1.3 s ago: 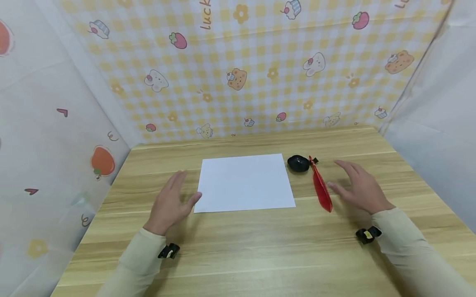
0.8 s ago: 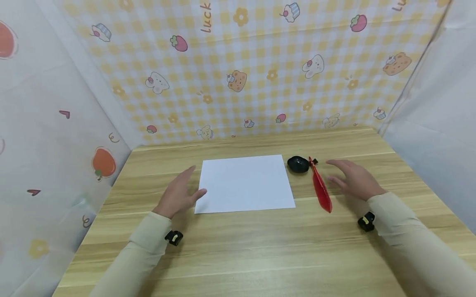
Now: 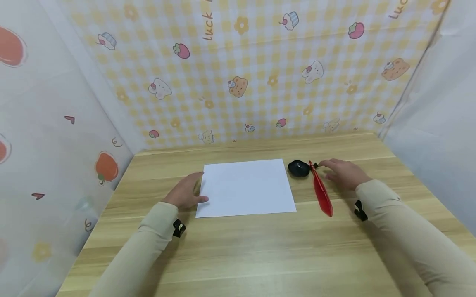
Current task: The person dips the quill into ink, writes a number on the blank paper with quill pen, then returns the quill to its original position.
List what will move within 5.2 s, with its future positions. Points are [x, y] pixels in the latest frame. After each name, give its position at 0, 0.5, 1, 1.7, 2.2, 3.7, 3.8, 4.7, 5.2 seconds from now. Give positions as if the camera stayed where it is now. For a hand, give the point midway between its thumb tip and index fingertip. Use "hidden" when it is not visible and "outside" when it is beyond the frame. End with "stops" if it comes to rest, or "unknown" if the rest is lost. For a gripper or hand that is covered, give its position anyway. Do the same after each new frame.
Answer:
red feather quill pen: [321, 189] [321, 189] [321, 189] [320, 188] [319, 190] [320, 176] [320, 175] [333, 162] [335, 154]
right hand: [321, 170] [316, 174] [315, 175] [315, 178] [315, 177] [316, 168] [315, 167] [314, 161] [315, 159]

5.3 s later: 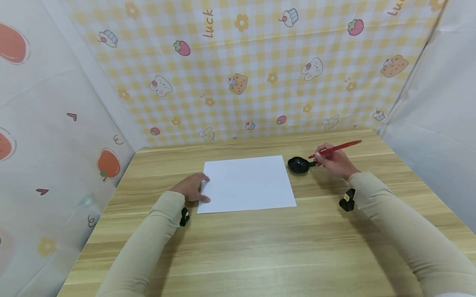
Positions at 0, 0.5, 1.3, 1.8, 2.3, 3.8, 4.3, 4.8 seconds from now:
red feather quill pen: [335, 148] [336, 145] [333, 143] [331, 150] [328, 149] [318, 147] [314, 143] [305, 144]
right hand: [315, 155] [313, 157] [309, 156] [306, 155] [304, 155] [302, 159] [295, 155] [284, 155]

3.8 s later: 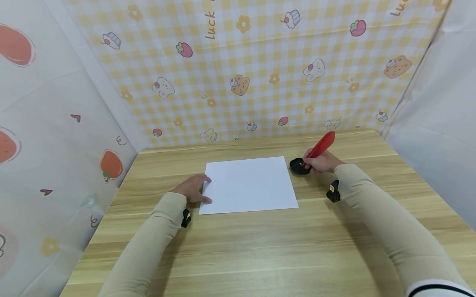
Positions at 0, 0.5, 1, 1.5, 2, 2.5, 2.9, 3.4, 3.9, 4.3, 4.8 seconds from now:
red feather quill pen: [320, 148] [316, 144] [307, 145] [296, 147] [286, 148] [275, 148] [270, 149] [265, 150] stops
right hand: [304, 160] [297, 156] [285, 156] [274, 157] [264, 157] [255, 156] [251, 156] [249, 157] stops

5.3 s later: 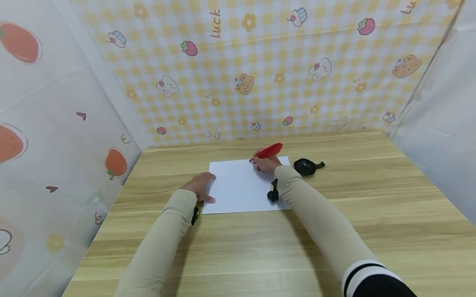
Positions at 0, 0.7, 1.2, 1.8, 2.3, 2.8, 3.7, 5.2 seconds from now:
right hand: [251, 159] [251, 161] [251, 161] [250, 162] [250, 164] [249, 165] [249, 168] [249, 174]

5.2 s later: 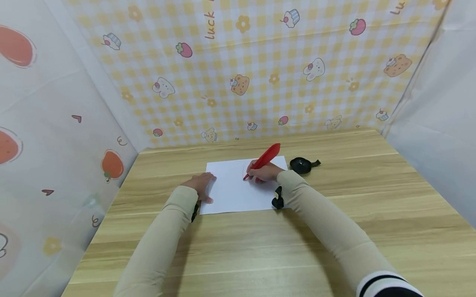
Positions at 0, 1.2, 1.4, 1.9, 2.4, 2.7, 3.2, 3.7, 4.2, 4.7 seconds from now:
red feather quill pen: [263, 160] [265, 164] [265, 166] [266, 167] [267, 170] [268, 171] [270, 173] [272, 174] [273, 172] [274, 171]
right hand: [246, 174] [247, 182] [248, 183] [249, 186] [251, 189] [253, 192] [255, 195] [258, 196] [262, 193] [262, 193]

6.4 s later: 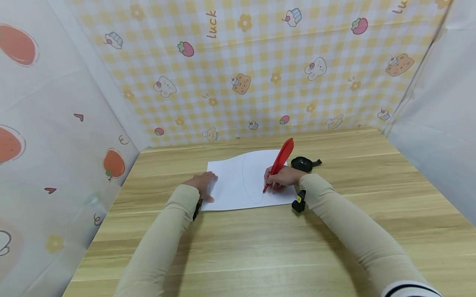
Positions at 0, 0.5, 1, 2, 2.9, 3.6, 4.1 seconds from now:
red feather quill pen: [279, 163] [280, 161] [279, 159] [275, 159] [269, 160] [266, 163] [264, 164]
right hand: [265, 183] [264, 180] [262, 176] [257, 173] [251, 174] [248, 177] [247, 178]

